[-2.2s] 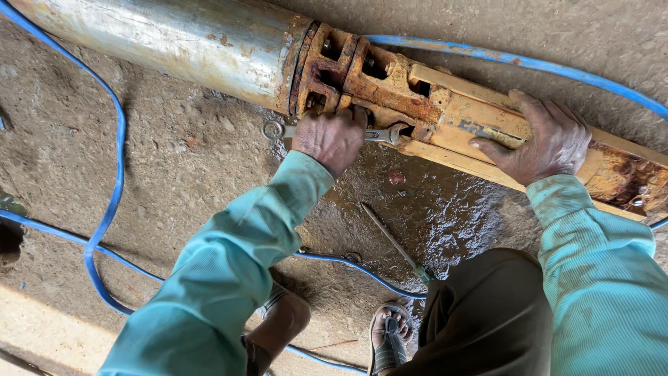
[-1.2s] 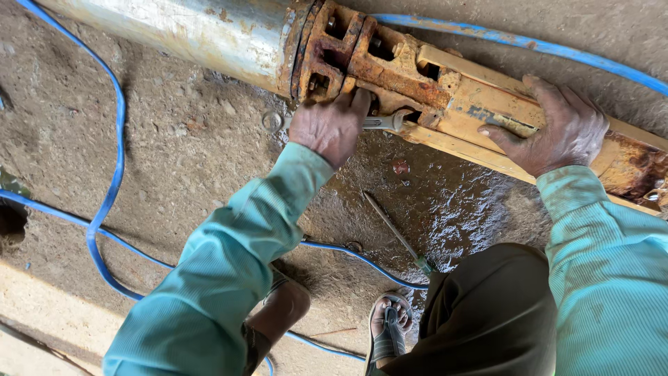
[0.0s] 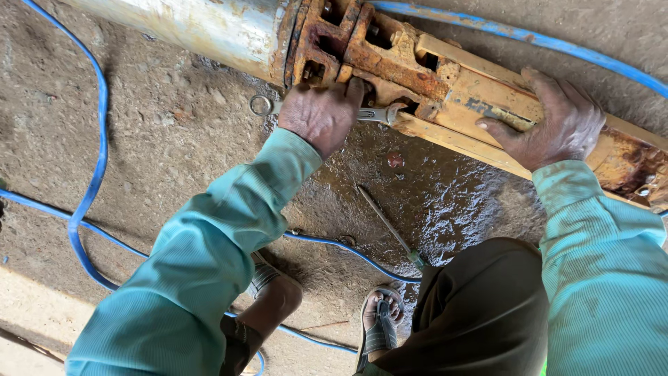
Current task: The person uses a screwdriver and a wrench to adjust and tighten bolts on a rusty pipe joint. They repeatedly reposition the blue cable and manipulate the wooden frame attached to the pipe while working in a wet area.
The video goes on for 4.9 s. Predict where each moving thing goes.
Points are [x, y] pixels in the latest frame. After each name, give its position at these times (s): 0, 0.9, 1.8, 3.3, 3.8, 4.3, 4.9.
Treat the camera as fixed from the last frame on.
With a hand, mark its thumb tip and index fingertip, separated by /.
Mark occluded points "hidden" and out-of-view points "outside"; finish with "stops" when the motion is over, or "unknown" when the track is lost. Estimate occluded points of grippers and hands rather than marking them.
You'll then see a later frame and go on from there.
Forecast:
steel combination wrench: [330, 111] [334, 109] [309, 137] [266, 29] [283, 159] [325, 130] [299, 156]
rusty pump pipe assembly: [350, 50] [353, 49] [360, 57] [369, 59] [369, 58] [365, 69] [350, 78]
left hand: [350, 92]/[345, 91] [354, 89]/[356, 83] [316, 137]/[316, 141] [289, 17]/[280, 9] [305, 147]/[304, 134] [330, 129]/[340, 127] [316, 152]/[322, 151]
right hand: [484, 127]/[529, 85] [486, 125]/[530, 87] [505, 118]/[540, 84] [458, 113]/[505, 60] [458, 126]/[492, 49] [465, 122]/[489, 70] [440, 128]/[472, 67]

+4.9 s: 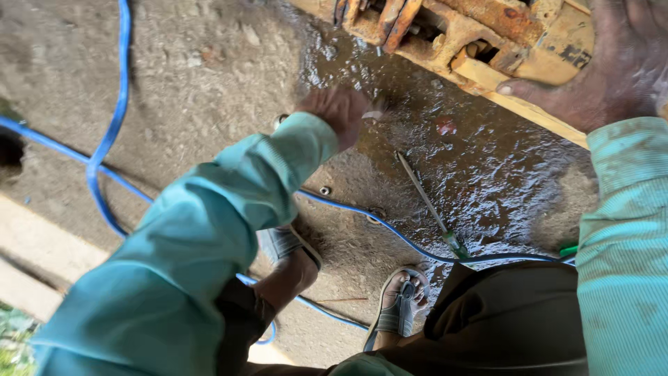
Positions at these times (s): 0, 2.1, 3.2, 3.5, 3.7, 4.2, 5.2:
steel combination wrench: [334, 115] outside [214, 81] [267, 141] [261, 167] [228, 137] hidden
rusty pump pipe assembly: [409, 16] [401, 58] [368, 108] [367, 101] [371, 98] [364, 104] [366, 112]
long blue cable: [501, 257] [555, 44] [509, 185] [521, 173] [520, 180] [515, 188] [518, 189]
left hand: [353, 111]/[359, 112] outside [233, 94]/[228, 99] [261, 154]/[280, 115] [264, 165]/[284, 123] [278, 124]/[279, 128] unknown
right hand: [511, 85]/outside [476, 116]/[547, 62] [414, 194]/[435, 130] [419, 189]/[444, 120] [422, 184]/[442, 125] [414, 190]/[433, 134] [406, 191]/[424, 135]

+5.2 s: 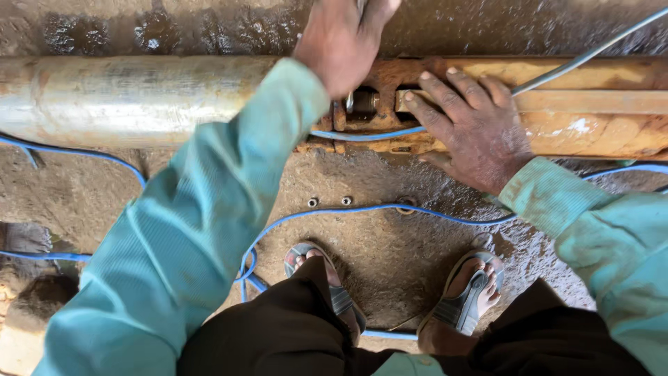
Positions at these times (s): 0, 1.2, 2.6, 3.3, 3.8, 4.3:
steel combination wrench: hidden outside [326, 99] hidden hidden hidden
rusty pump pipe assembly: [350, 104] [336, 101] [346, 95] [321, 95] [327, 94] [332, 101]
right hand: [420, 161]/[409, 98] [314, 141]/[354, 77] [319, 141]/[340, 88] [309, 139]/[322, 98] [326, 131]/[329, 113] [330, 130]/[332, 109]

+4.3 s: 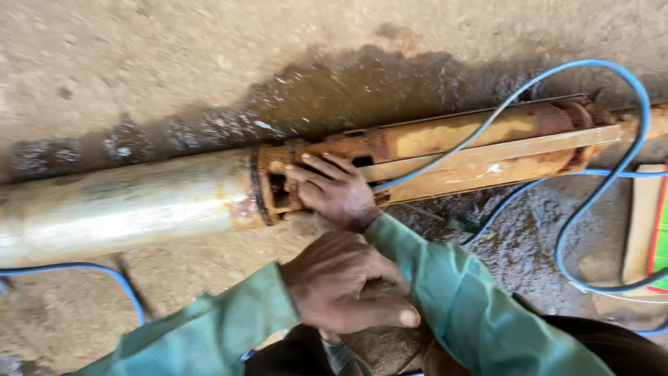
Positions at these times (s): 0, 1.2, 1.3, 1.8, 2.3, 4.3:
steel combination wrench: hidden [312, 209] [312, 209] [332, 238] [323, 240] [307, 150]
left hand: [408, 333]/[391, 305] [385, 356]/[369, 300] [398, 358]/[369, 308] [363, 289]/[354, 282] [357, 286]/[351, 284] [325, 96]/[322, 106]
right hand: [301, 202]/[299, 184] [336, 204]/[329, 134] [332, 192]/[326, 132] [335, 203]/[327, 133] [334, 212]/[330, 134] [345, 201]/[329, 134]

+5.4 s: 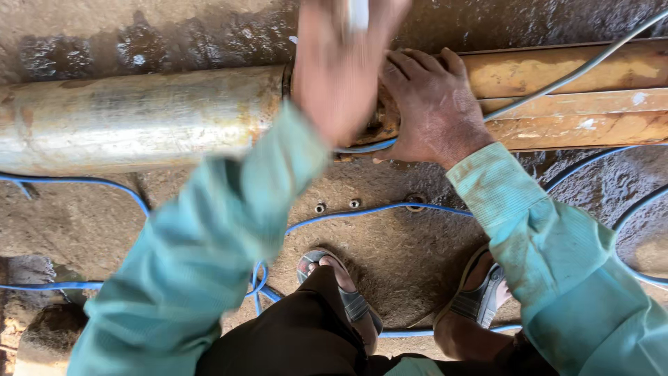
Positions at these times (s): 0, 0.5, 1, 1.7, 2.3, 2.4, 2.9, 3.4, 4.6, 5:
steel combination wrench: [357, 37] [344, 69] [395, 228] [212, 88] stops
rusty hex nut: hidden hidden [352, 112] [366, 104] [367, 102] [368, 102] [369, 100] stops
left hand: [387, 55]/[370, 76] [359, 10]/[348, 48] [445, 265]/[415, 251] [270, 64]/[259, 76] [271, 70]/[261, 72] [270, 72]/[260, 72] [270, 68]/[262, 70] [270, 67]/[259, 72] [273, 62]/[259, 71] [271, 71]/[261, 70]
right hand: [381, 155]/[388, 74] [380, 154]/[383, 61] [376, 149]/[382, 55] [370, 111]/[380, 107] [375, 110]/[379, 98] [370, 111]/[376, 100] [373, 105]/[377, 88] [371, 107]/[376, 94] [373, 110]/[374, 92] [376, 112]/[379, 96]

